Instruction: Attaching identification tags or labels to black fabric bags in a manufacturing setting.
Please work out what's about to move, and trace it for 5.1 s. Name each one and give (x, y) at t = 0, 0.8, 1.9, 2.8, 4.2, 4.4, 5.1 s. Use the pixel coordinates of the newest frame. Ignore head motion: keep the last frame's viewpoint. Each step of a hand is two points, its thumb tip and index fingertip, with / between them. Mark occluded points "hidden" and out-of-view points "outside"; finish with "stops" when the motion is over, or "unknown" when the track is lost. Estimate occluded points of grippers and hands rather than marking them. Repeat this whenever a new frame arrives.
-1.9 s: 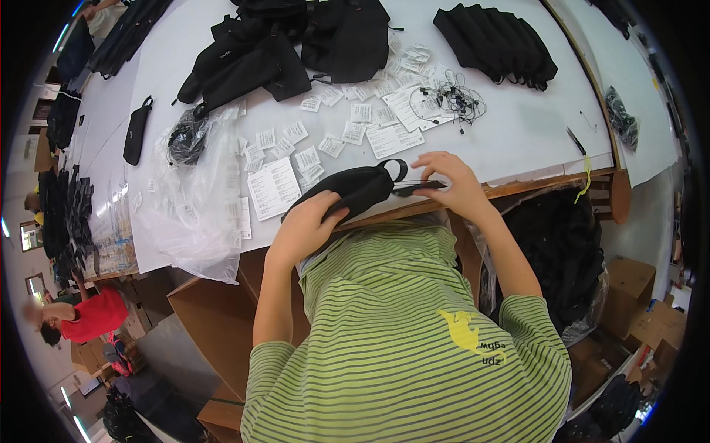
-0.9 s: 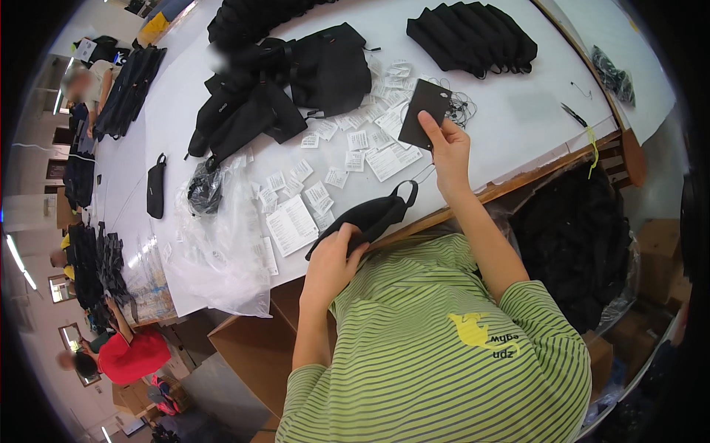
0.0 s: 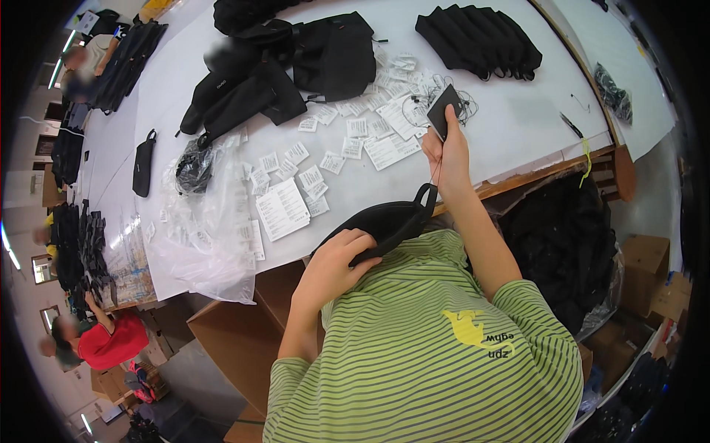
black zippered fabric pouch: (379, 226) (376, 230) (308, 185) (285, 191) (341, 234) (311, 223) (289, 212)
left hand: (378, 261)/(373, 249) (377, 239)/(377, 229) (319, 215)/(299, 186) (300, 199)/(290, 187) (349, 207)/(352, 191) (314, 190)/(326, 184) (273, 194)/(284, 182)
right hand: (450, 106)/(442, 132) (394, 237)/(405, 227) (376, 211)/(375, 197) (377, 217)/(354, 176) (362, 175)/(363, 168) (359, 230)/(355, 221) (351, 246)/(342, 233)

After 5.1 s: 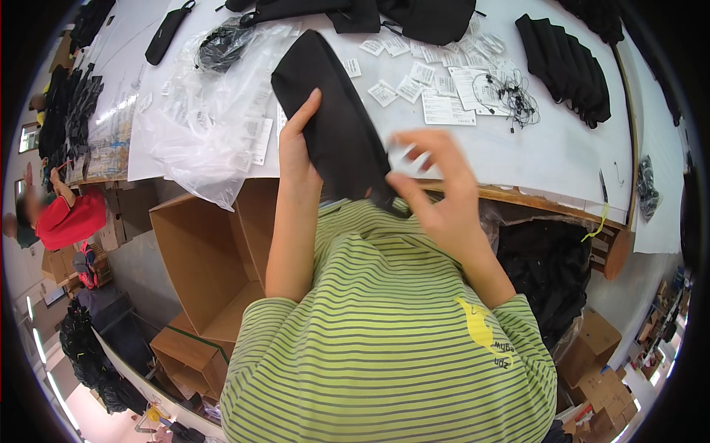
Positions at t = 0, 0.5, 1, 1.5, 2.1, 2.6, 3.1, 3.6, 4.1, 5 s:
black zippered fabric pouch: (333, 120) (385, 121) (444, 130) (631, 106) (606, 85) (597, 93) stops
black and white hang tag: (286, 123) (286, 123) (286, 123) (286, 123) (286, 123) (286, 123) (307, 116) (325, 131) (337, 139) (365, 160)
thin black tag string: hidden hidden hidden hidden hidden hidden hidden (502, 94) (433, 118) (418, 129)
left hand: (312, 96)/(329, 89) (313, 111)/(323, 95) (371, 130)/(366, 114) (307, 137)/(269, 112) (298, 135)/(258, 116) (294, 128)/(262, 115) (307, 109)/(296, 112) (341, 121)/(331, 112) (366, 143)/(347, 123) (383, 161)/(377, 142)
right hand: (387, 187)/(384, 169) (424, 158)/(430, 137) (474, 148)/(474, 135) (636, 131)/(631, 132) (617, 99)/(604, 103) (600, 98)/(605, 118) (483, 113)/(488, 114) (503, 96)/(502, 96) (461, 134)/(463, 126) (412, 137)/(413, 129)

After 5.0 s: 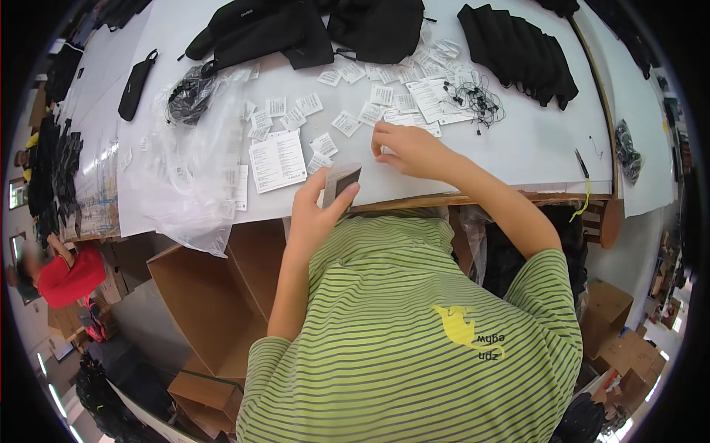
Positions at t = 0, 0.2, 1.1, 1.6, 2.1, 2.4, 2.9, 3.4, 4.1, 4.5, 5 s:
black zippered fabric pouch: (257, 39) (257, 39) (257, 39) (257, 39) (257, 39) (256, 37) (341, 96) (351, 111) (348, 117) stops
black and white hang tag: (342, 186) (341, 174) (356, 197) (365, 225) (375, 175) (388, 185) (373, 146) (393, 160) (392, 162) (387, 161) (385, 157)
thin black tag string: (386, 152) (381, 157) (381, 180) (373, 206) (388, 169) (402, 177) (378, 144) (374, 152) (387, 157) (386, 161) (383, 171)
left hand: (357, 189)/(349, 170) (355, 181)/(344, 161) (362, 193)/(369, 177) (366, 205)/(368, 205) (310, 97)/(313, 95) (218, 66)/(206, 65) (353, 136)/(356, 124) (368, 159)/(364, 153) (380, 169)/(376, 166) (377, 170)/(373, 172) (374, 176)/(370, 175)
right hand: (383, 157)/(383, 149) (372, 168)/(375, 164) (378, 188)/(382, 178) (375, 213)/(382, 204) (387, 183)/(391, 184) (400, 187)/(406, 189) (382, 151)/(386, 151) (383, 160)/(385, 153) (398, 152)/(399, 156) (394, 158)/(392, 158) (391, 164)/(388, 164)

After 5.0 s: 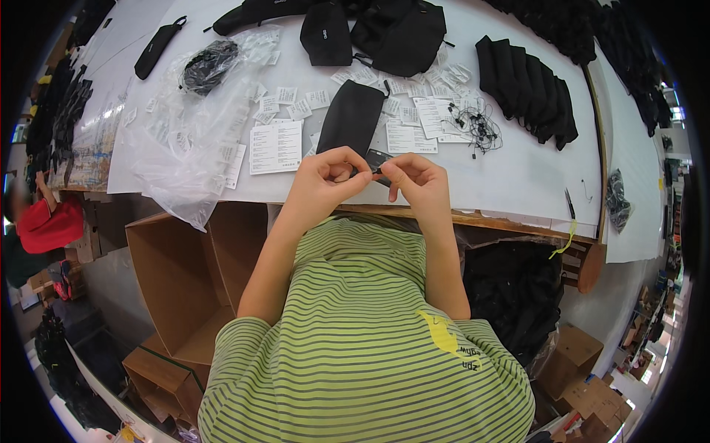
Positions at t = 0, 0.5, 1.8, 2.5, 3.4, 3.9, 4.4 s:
black zippered fabric pouch: (351, 116) (348, 118) (350, 139) (361, 119) (384, 212) (368, 213) (371, 201)
black and white hang tag: (379, 163) (379, 162) (402, 197) (434, 193) (464, 134) hidden hidden
thin black tag string: (376, 173) (373, 176) (393, 175) (420, 150) (447, 180) hidden hidden
small white desiccant packet: (316, 160) (316, 160) (316, 160) (316, 160) (316, 160) (316, 160) (305, 137)
left hand: (367, 176)/(363, 175) (365, 179)/(361, 180) (331, 143)/(337, 133) (339, 131)/(337, 121) (351, 246)/(351, 229) (348, 228)/(351, 214) (320, 151)/(312, 141)
right hand: (385, 167)/(382, 168) (379, 174)/(380, 177) (405, 185)/(416, 174) (428, 202)/(434, 177) (453, 138)/(449, 153) (379, 237)/(387, 228) (398, 228)/(400, 217)

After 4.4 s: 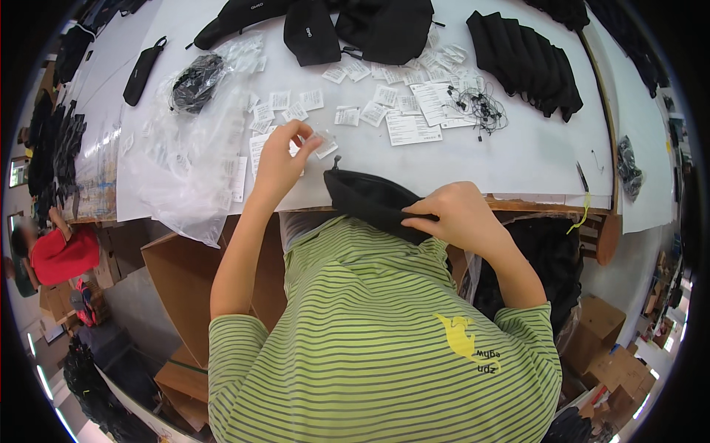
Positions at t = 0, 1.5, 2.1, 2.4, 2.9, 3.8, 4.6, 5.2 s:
black zippered fabric pouch: (377, 204) (369, 183) (318, 152) (308, 152) (290, 153) (291, 157) (327, 165) (297, 146)
left hand: (321, 153)/(312, 145) (380, 187)/(372, 166) (307, 136)/(325, 136) (288, 132)/(307, 128) (264, 143)/(280, 133) (276, 150)/(294, 144) (323, 164)/(328, 142) (285, 135)/(302, 131)
right hand: (409, 224)/(411, 212) (411, 129)/(405, 115) (368, 203)/(372, 196) (367, 204)/(373, 198) (370, 208)/(380, 203) (370, 217)/(375, 210) (367, 187)/(368, 180) (371, 207)/(367, 194)

